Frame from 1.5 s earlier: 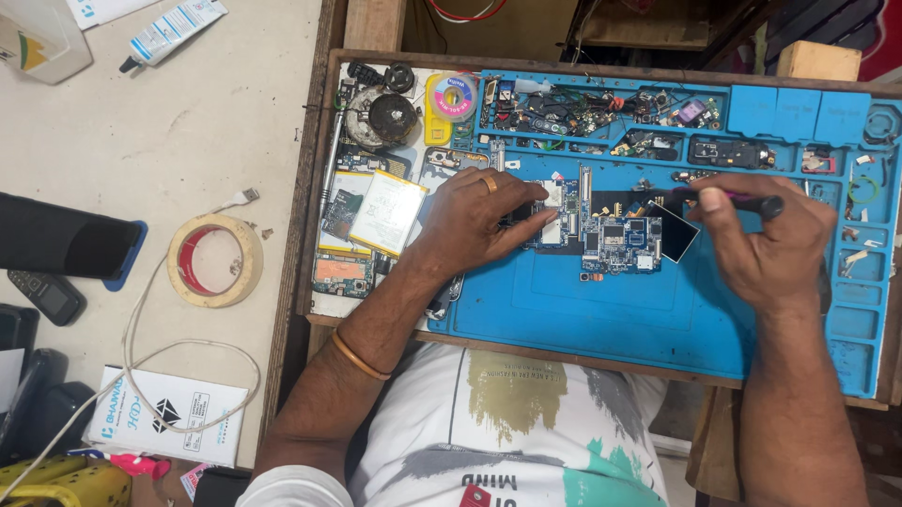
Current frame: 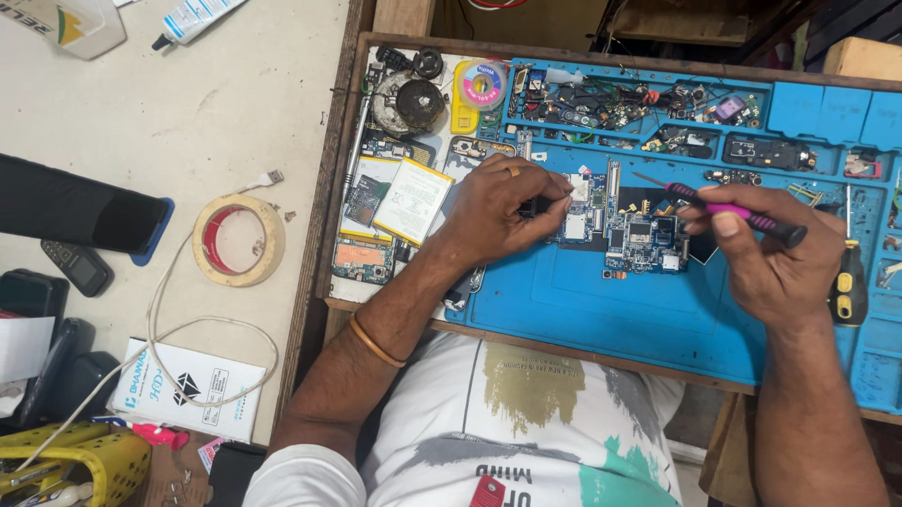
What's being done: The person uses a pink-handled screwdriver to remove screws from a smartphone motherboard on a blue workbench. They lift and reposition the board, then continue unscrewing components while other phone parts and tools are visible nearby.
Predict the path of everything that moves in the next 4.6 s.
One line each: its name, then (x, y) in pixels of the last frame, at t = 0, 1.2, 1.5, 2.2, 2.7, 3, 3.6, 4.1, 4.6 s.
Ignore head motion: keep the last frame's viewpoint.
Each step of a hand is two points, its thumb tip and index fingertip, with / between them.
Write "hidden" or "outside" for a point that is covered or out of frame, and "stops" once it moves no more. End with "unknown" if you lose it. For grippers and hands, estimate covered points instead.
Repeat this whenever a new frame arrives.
pink-handled screwdriver: (712, 206) (757, 190) (779, 189) (728, 192) (707, 221) (692, 225) (677, 200) (641, 214) (645, 206)
small metal bracket: hidden hidden hidden hidden hidden hidden (599, 217) (607, 238) (607, 240)
left hand: (565, 205)/(554, 204) (610, 196)/(621, 170) (622, 189)/(632, 157) (557, 198)/(554, 173) (599, 244)/(608, 185) (593, 225)/(603, 198) (578, 232)/(583, 226) (587, 249)/(593, 241) (591, 249)/(595, 238)
right hand: (720, 211)/(710, 197) (765, 189)/(757, 175) (784, 187)/(771, 177) (730, 186)/(730, 175) (733, 221)/(710, 211) (715, 229)/(695, 218) (661, 233)/(663, 213) (617, 249)/(629, 234) (618, 251)/(631, 231)

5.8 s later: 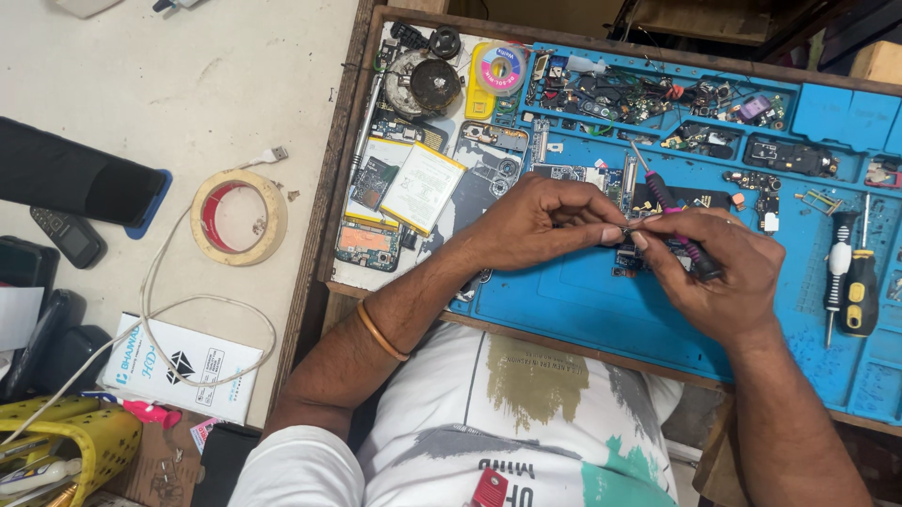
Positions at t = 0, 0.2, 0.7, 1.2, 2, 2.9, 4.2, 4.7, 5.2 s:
pink-handled screwdriver: (665, 201) (668, 201) (662, 206) (663, 202) (668, 200) (677, 197) (687, 200) (685, 200) (670, 208)
right hand: (640, 239)/(656, 219) (643, 237)/(659, 218) (633, 242)/(652, 227) (633, 244)/(653, 226) (634, 243)/(654, 227) (638, 239)/(664, 219) (652, 237)/(678, 221) (649, 239)/(675, 223) (637, 249)/(663, 233)

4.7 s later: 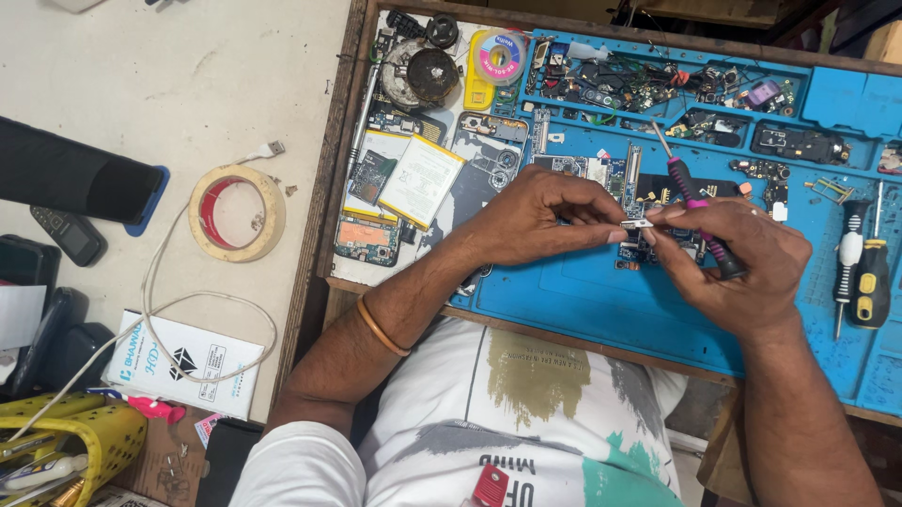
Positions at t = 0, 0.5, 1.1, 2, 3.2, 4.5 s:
pink-handled screwdriver: (688, 192) (672, 200) (797, 139) (674, 189) (713, 151) (672, 215)
blue motherboard with long metal arm: (661, 237) (661, 237) (661, 237) (660, 237) (672, 203) (673, 184)
small metal bracket: (636, 224) (631, 230) (709, 163) stops
left hand: (614, 238)/(621, 225) (614, 238)/(618, 229) (608, 202)/(601, 179) (609, 240)/(605, 176) (612, 242)/(615, 189) (568, 249)/(568, 148)
right hand: (651, 232)/(677, 216) (639, 242)/(665, 225) (738, 179)/(768, 171) (649, 279)/(658, 203) (648, 236)/(692, 170) (666, 234)/(678, 208)

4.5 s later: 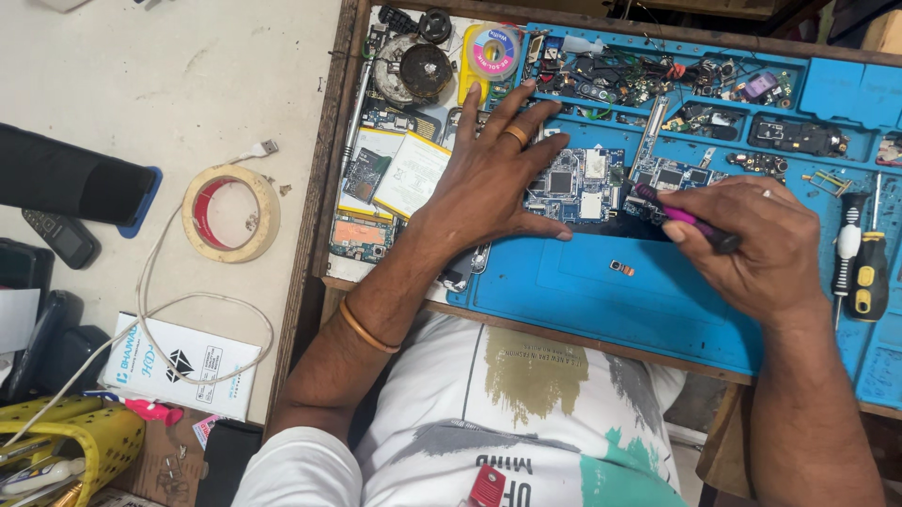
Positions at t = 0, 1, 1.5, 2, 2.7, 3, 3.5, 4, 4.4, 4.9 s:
pink-handled screwdriver: (668, 210) (655, 220) (645, 232) (642, 222) (644, 223) (646, 220) (625, 225) (635, 212) (651, 212) (644, 206)
left hand: (565, 245)/(564, 143) (567, 249)/(571, 155) (569, 249)/(578, 156) (565, 242)/(562, 128) (570, 239)/(565, 127) (572, 239)/(567, 130) (573, 238)/(570, 139) stops
right hand: (663, 228)/(675, 203) (661, 232)/(665, 215) (641, 242)/(641, 221) (644, 232)/(643, 215) (648, 229)/(647, 213) (648, 229)/(648, 214) (626, 248)/(626, 221) (632, 234)/(632, 210) (652, 222)/(653, 207) (643, 223)/(646, 203)

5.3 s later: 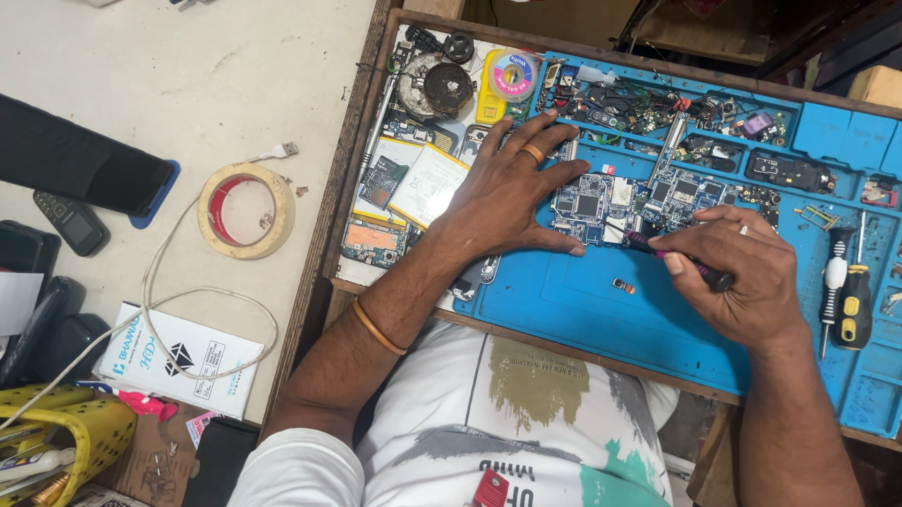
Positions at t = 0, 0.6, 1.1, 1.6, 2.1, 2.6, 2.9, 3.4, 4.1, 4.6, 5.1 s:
pink-handled screwdriver: (660, 249) (661, 231) (662, 229) (676, 239) (685, 234) (668, 243) (694, 242) (704, 236) (681, 232) (667, 242) (660, 242)
right hand: (663, 252)/(659, 242) (661, 241)/(665, 230) (664, 241)/(667, 228) (677, 235)/(679, 237) (690, 228)/(689, 230) (675, 241)/(674, 244) (704, 231)/(698, 241) (710, 230)/(708, 229) (684, 236)/(685, 226) (664, 252)/(664, 236) (662, 254)/(659, 243)

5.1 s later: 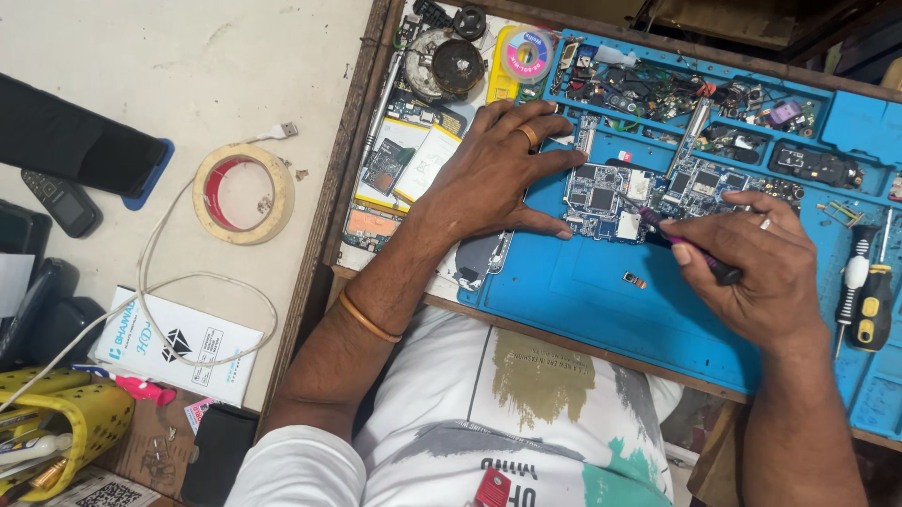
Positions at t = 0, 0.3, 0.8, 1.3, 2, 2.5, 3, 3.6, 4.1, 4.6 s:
pink-handled screwdriver: (671, 235) (671, 245) (665, 246) (642, 243) (638, 228) (648, 219) (651, 231) (813, 228) hidden hidden
left hand: (566, 242)/(579, 160) (566, 242)/(579, 158) (568, 241)/(578, 158) (568, 240)/(578, 157) (559, 235)/(570, 155) (556, 235)/(569, 154) (558, 233)/(568, 151) (565, 223)/(582, 139) (423, 136)/(396, 93) (366, 88)/(343, 62)
right hand: (672, 248)/(669, 236) (676, 250)/(673, 241) (670, 257)/(669, 248) (647, 260)/(645, 244) (640, 244)/(639, 228) (647, 237)/(646, 222) (650, 244)/(645, 231) (818, 214)/(787, 226) (896, 289)/outside (901, 273)/(870, 281)

